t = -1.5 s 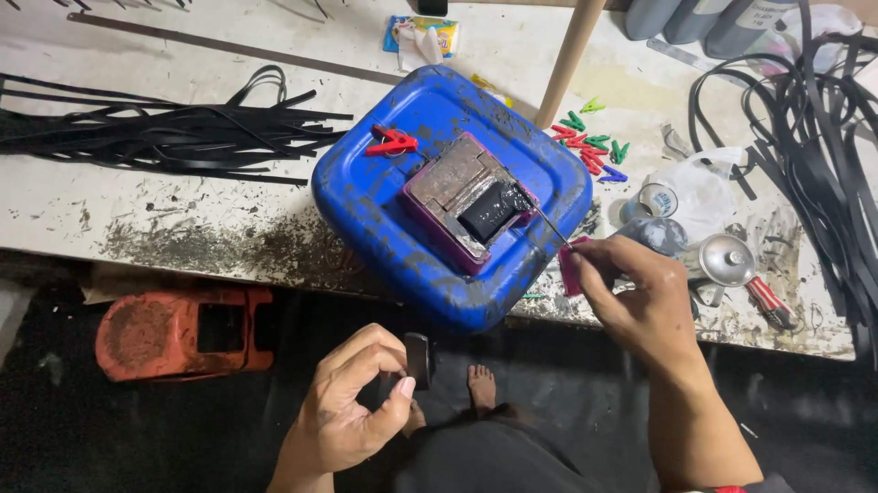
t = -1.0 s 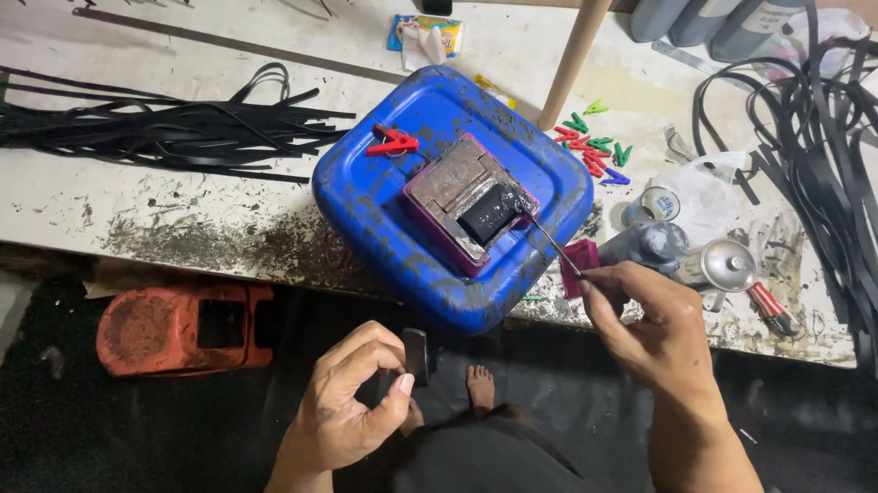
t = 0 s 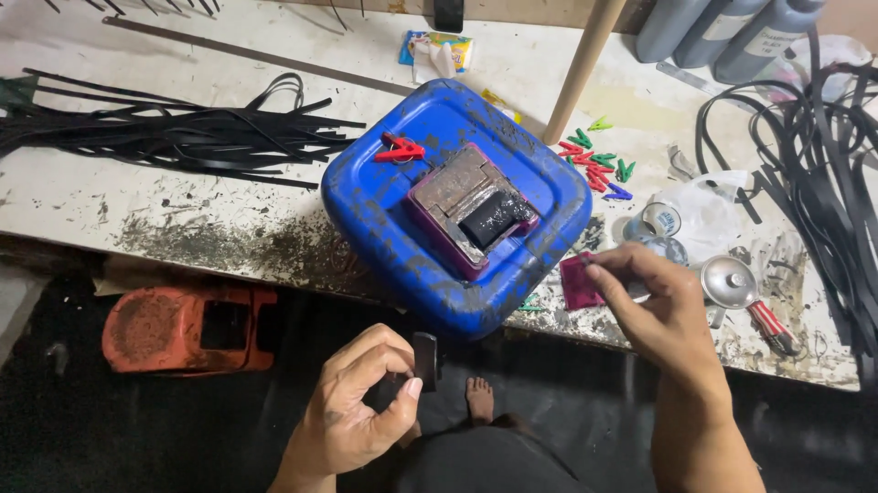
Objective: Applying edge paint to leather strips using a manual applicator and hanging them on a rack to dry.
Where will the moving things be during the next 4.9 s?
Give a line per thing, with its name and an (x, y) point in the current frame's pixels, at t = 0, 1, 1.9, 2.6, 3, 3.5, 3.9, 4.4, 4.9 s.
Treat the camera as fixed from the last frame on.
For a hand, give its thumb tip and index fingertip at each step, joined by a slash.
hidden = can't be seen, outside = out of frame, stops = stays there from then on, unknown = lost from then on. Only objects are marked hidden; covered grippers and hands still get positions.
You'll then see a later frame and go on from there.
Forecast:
black leather strip: (424, 362) (407, 372) (404, 380) (350, 407) outside outside outside outside outside
thin metal applicator rod: (539, 209) (539, 140) (537, 159) (537, 159) (537, 159) hidden hidden hidden hidden
left hand: (418, 378)/(406, 385) (407, 391)/(395, 400) (407, 398)/(395, 418) (341, 440)/(338, 478) outside outside outside outside outside
right hand: (589, 270)/(587, 271) (529, 180)/(547, 184) (553, 184)/(569, 193) (380, 427)/(411, 398) (361, 481)/(378, 456) outside outside outside outside

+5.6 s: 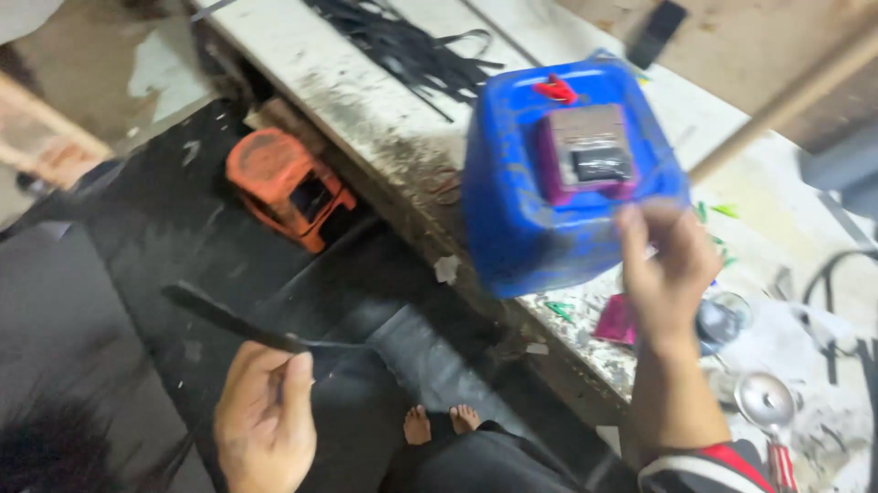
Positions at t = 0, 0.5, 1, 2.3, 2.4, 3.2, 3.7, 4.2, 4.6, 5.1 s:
black leather strip: (281, 341) (305, 301) (298, 262) (287, 290) (285, 287) (280, 295) (242, 285) (248, 284) (257, 324) (272, 339)
thin metal applicator rod: hidden hidden hidden (351, 265) (349, 261) (372, 246) (511, 198) (612, 163) (674, 141) (647, 143)
left hand: (297, 359)/(304, 367) (312, 316)/(315, 330) (293, 274)/(296, 291) (278, 303)/(269, 326) (278, 303)/(268, 326) (267, 306)/(264, 325) (236, 287)/(243, 291) (268, 301)/(282, 314) (273, 333)/(285, 340) (288, 351)/(295, 372)
right hand: (622, 216)/(623, 226) (646, 161)/(673, 180) (583, 178)/(581, 181) (372, 247)/(401, 255) (376, 248)/(385, 254) (408, 237)/(404, 240) (549, 186)/(559, 182) (710, 164)/(686, 196) (659, 173)/(657, 168) (636, 160)/(638, 164)

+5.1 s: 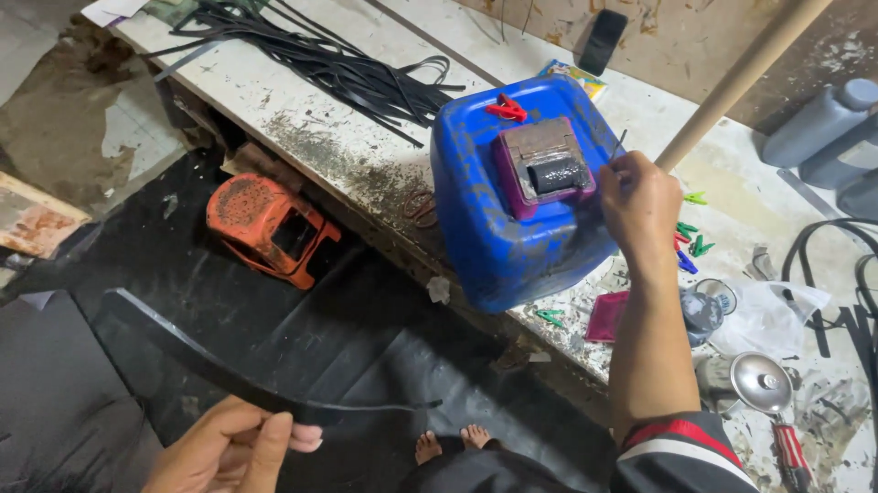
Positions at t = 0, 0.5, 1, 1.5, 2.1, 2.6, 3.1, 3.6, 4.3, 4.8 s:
black leather strip: (268, 398) (227, 386) (194, 447) (276, 406) (290, 403) (297, 401) (315, 404) (326, 404) (322, 399) (312, 402)
left hand: (285, 408)/(294, 429) (230, 410)/(243, 407) (130, 492)/(157, 481) (251, 435)/(267, 426) (266, 435)/(276, 432) (275, 434)/(286, 433) (305, 434)/(308, 434) (327, 425)/(334, 427) (310, 435)/(318, 433) (294, 439)/(303, 440)
right hand: (606, 169)/(609, 173) (398, 417)/(370, 427) (362, 368)/(350, 396) (335, 375)/(335, 385) (346, 354)/(349, 367) (343, 366)/(350, 381) (352, 378)/(361, 396) (347, 389)/(354, 403) (342, 368)/(362, 388) (328, 375)/(344, 391)

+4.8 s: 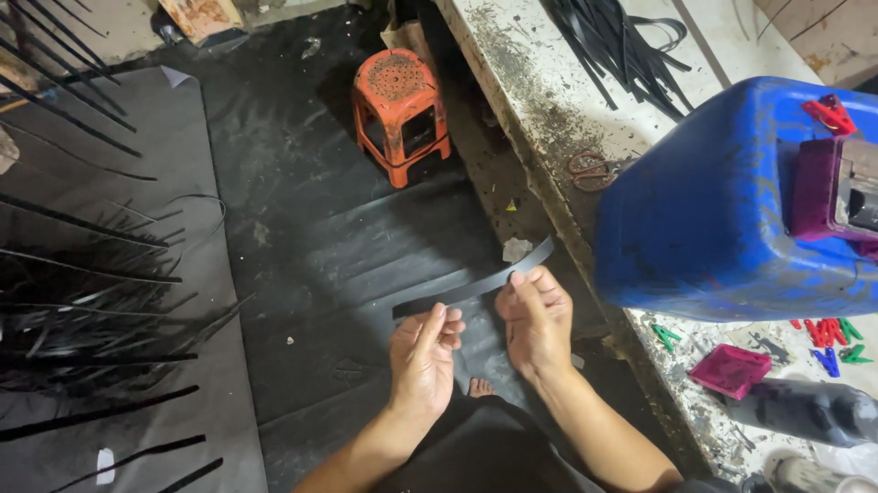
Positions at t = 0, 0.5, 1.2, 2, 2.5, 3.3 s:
black leather strip: (480, 288) (535, 260) (487, 288) outside outside hidden
left hand: (442, 310)/(446, 315) (396, 343)/(397, 345) (369, 383)/(377, 388) outside outside unknown
right hand: (519, 272)/(523, 295) (567, 248)/(565, 261) (522, 300)/(536, 311) outside outside unknown

